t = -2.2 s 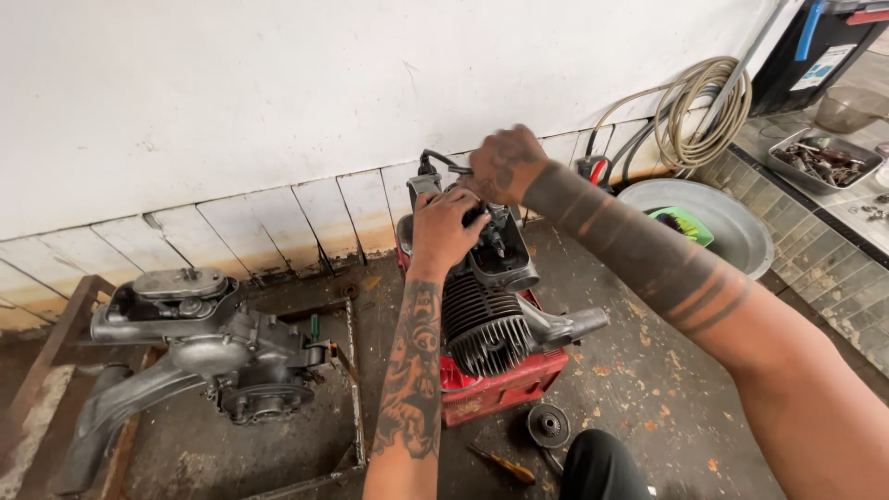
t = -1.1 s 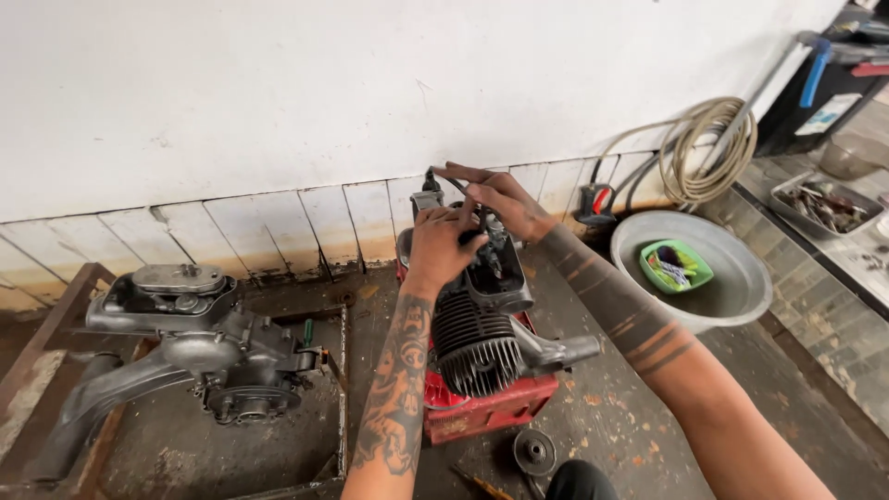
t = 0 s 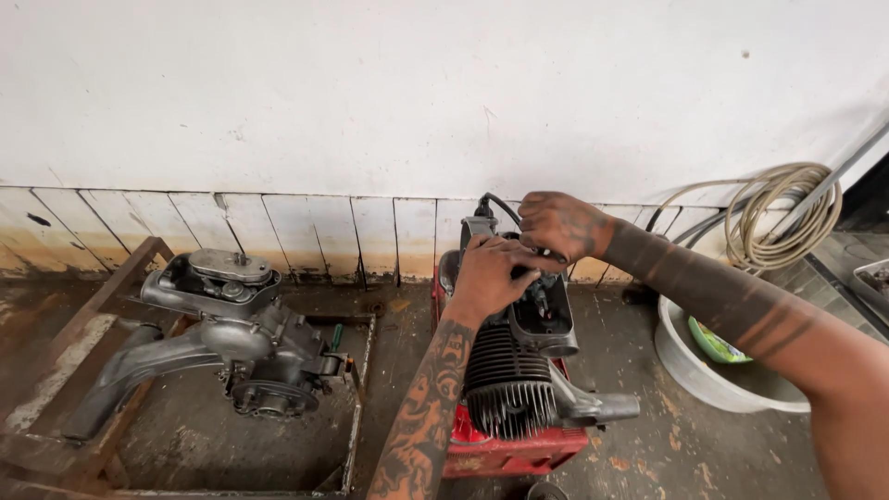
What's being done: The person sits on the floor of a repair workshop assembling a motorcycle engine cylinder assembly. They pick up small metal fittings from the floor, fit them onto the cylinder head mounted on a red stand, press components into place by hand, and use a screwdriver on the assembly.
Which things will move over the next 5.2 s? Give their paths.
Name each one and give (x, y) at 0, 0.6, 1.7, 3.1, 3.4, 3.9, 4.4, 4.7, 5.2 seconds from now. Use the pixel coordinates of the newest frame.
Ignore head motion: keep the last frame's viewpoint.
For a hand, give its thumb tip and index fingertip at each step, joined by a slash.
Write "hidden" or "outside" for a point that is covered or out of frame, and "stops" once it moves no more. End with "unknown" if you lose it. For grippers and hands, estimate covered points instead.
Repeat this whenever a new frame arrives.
T-handle socket wrench: (539, 250) (531, 251) (746, 386) outside outside outside outside outside outside
left hand: (538, 268)/(529, 264) (505, 264)/(514, 238) (523, 273)/(526, 269) outside outside outside/(401, 480) outside/(404, 486) outside/(399, 491) outside
right hand: (519, 262)/(538, 246) (528, 240)/(544, 259) (787, 342)/(793, 346) outside outside (525, 257)/(533, 260) (524, 257)/(528, 263) (530, 254)/(531, 258) (528, 272)/(528, 256)

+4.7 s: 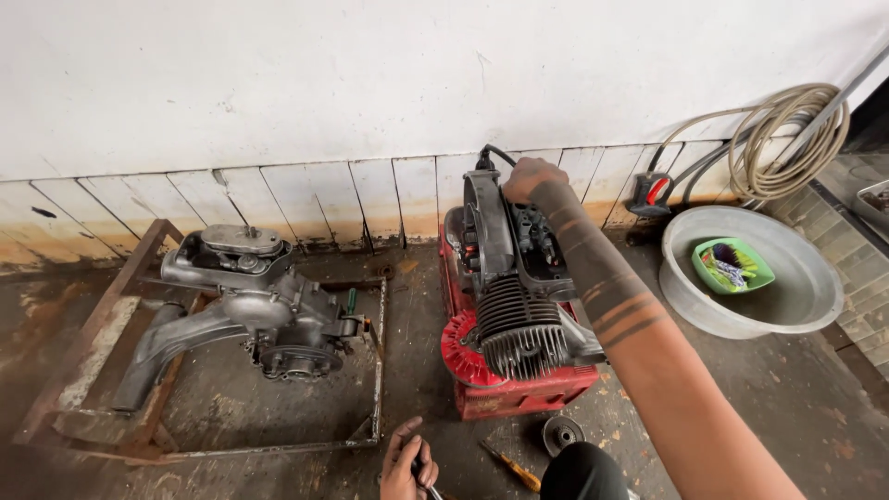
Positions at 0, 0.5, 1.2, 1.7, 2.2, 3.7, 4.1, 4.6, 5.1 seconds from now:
T-handle socket wrench: (428, 486) outside outside outside outside outside outside outside outside
left hand: (415, 439)/(418, 417) (387, 448)/(396, 429) outside outside outside outside outside outside outside
right hand: (521, 188)/(523, 193) (519, 200)/(518, 186) outside outside outside outside outside outside outside

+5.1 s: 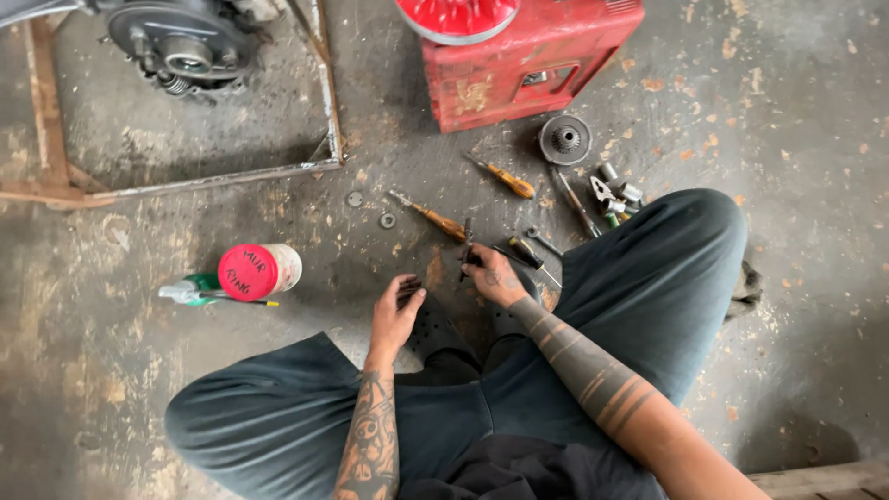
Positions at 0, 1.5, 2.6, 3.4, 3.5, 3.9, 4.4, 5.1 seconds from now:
T-handle socket wrench: (467, 246) outside outside outside outside outside outside (479, 219)
left hand: (425, 293)/(416, 278) (436, 91)/(430, 46) outside outside outside outside (334, 141)/(321, 109) (385, 292)/(378, 282)
right hand: (458, 269)/(460, 256) outside outside outside outside outside outside (488, 237)/(490, 223)

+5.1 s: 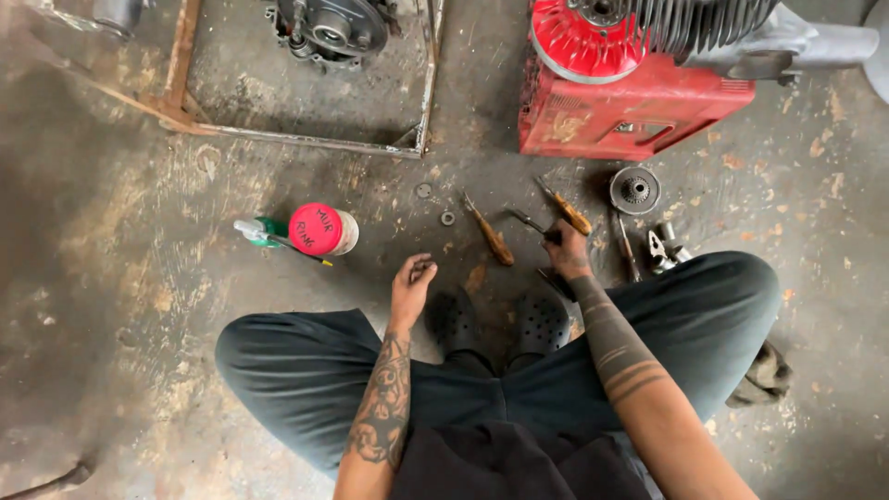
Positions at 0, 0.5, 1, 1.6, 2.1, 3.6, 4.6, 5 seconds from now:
large wooden-handled screwdriver: (489, 233) (489, 233) (489, 233) (489, 233) (489, 233) (466, 263) (469, 266) (474, 247)
metal ring washer: (447, 218) (447, 218) (447, 218) (447, 218) hidden (404, 234) (429, 242) (445, 254)
left hand: (436, 266)/(431, 255) (447, 264)/(443, 253) (448, 266)/(445, 255) (457, 249)/(449, 229) (460, 226)/(457, 209) (392, 237)/(397, 237) (426, 240)/(424, 245) (440, 253)/(439, 256)
right hand: (542, 245)/(547, 232) (537, 257)/(538, 255) (532, 263)/(535, 256) (527, 271)/(535, 256) (516, 263)/(530, 242) (500, 282)/(487, 266) (483, 288)/(484, 272) (495, 281)/(492, 266)

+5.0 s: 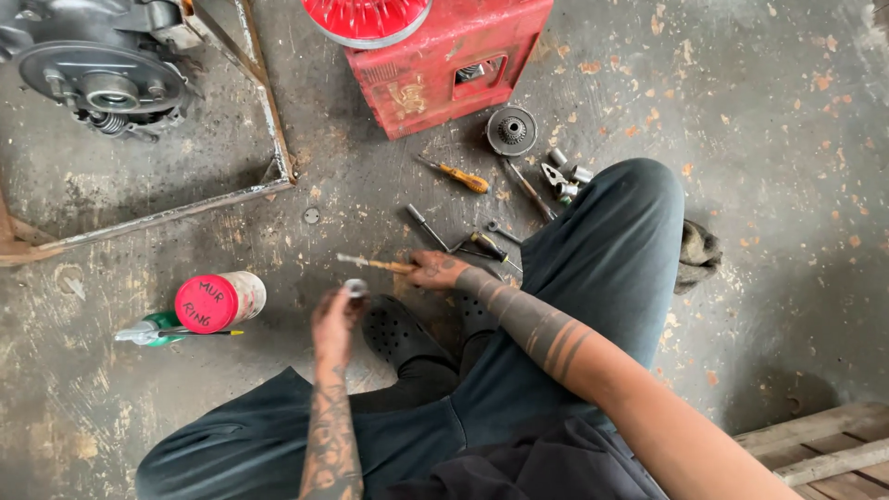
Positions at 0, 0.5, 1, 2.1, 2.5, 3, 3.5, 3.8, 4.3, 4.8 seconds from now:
large wooden-handled screwdriver: (388, 265) (387, 267) (388, 273) (390, 263) (395, 273) (414, 244) (418, 239) (415, 235) (406, 230) (407, 228)
metal ring washer: (354, 287) (397, 285) (398, 291) (399, 285) (406, 297) (415, 279) (423, 263) (417, 258) (410, 252) (416, 249)
small round metal disc: (311, 215) (311, 215) (311, 215) (311, 215) (311, 215) (311, 215) (311, 215) (314, 222) (315, 225) (251, 249)
left hand: (346, 290)/(348, 292) (399, 290)/(399, 288) (394, 290)/(395, 290) (402, 294)/(401, 292) (400, 295)/(401, 292) (391, 294)/(390, 287) (339, 253)/(323, 243) (337, 236)/(316, 226) (334, 233)/(316, 229) (266, 259)/(248, 252)
right hand: (422, 289)/(415, 275) (401, 292)/(406, 281) (408, 292)/(415, 288) (413, 294)/(415, 289) (412, 294)/(419, 291) (426, 268)/(434, 267) (430, 263)/(438, 260) (426, 258)/(436, 255) (415, 253)/(426, 249) (419, 249)/(425, 241)

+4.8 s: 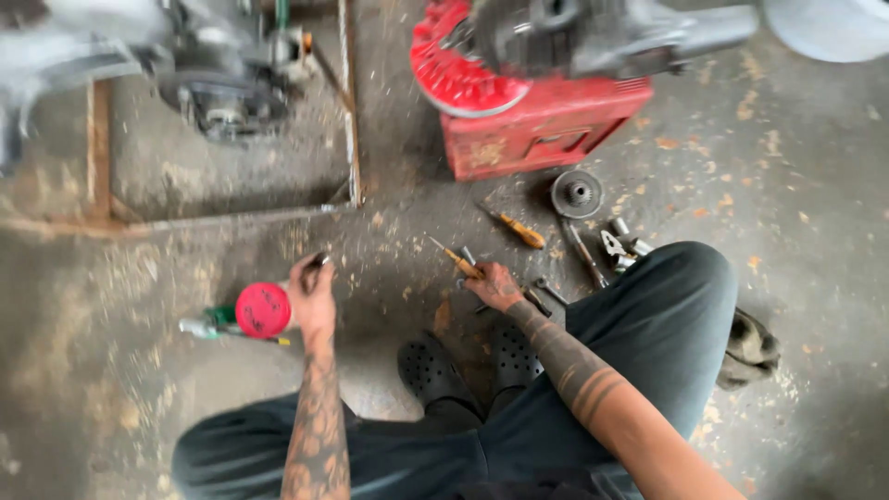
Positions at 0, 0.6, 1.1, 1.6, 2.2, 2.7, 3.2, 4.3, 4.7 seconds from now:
large wooden-handled screwdriver: (458, 261) (746, 165) (773, 327) (730, 326) (651, 314) (651, 317) (650, 292) (628, 267) (619, 268)
metal ring washer: (463, 283) (677, 215) (740, 336) (688, 361) (622, 347) (622, 327) (640, 311) hidden hidden
small round metal disc: (321, 258) (296, 247) outside (796, 399) (714, 362) hidden hidden hidden hidden
left hand: (329, 268)/(313, 259) (275, 256)/(267, 238) (695, 386)/(725, 346) (669, 381)/(695, 353) (629, 360)/(643, 330) (609, 330)/(602, 293) (592, 318)/(584, 294) (581, 320)/(579, 297) (578, 318)/(573, 296)
right hand: (466, 283)/(472, 276) (694, 232)/(697, 210) (749, 347)/(738, 345) (698, 367)/(694, 359) (625, 352)/(625, 339) (629, 330)/(630, 334) (642, 318)/(652, 307) (629, 290)/(633, 276) (632, 281)/(641, 274)

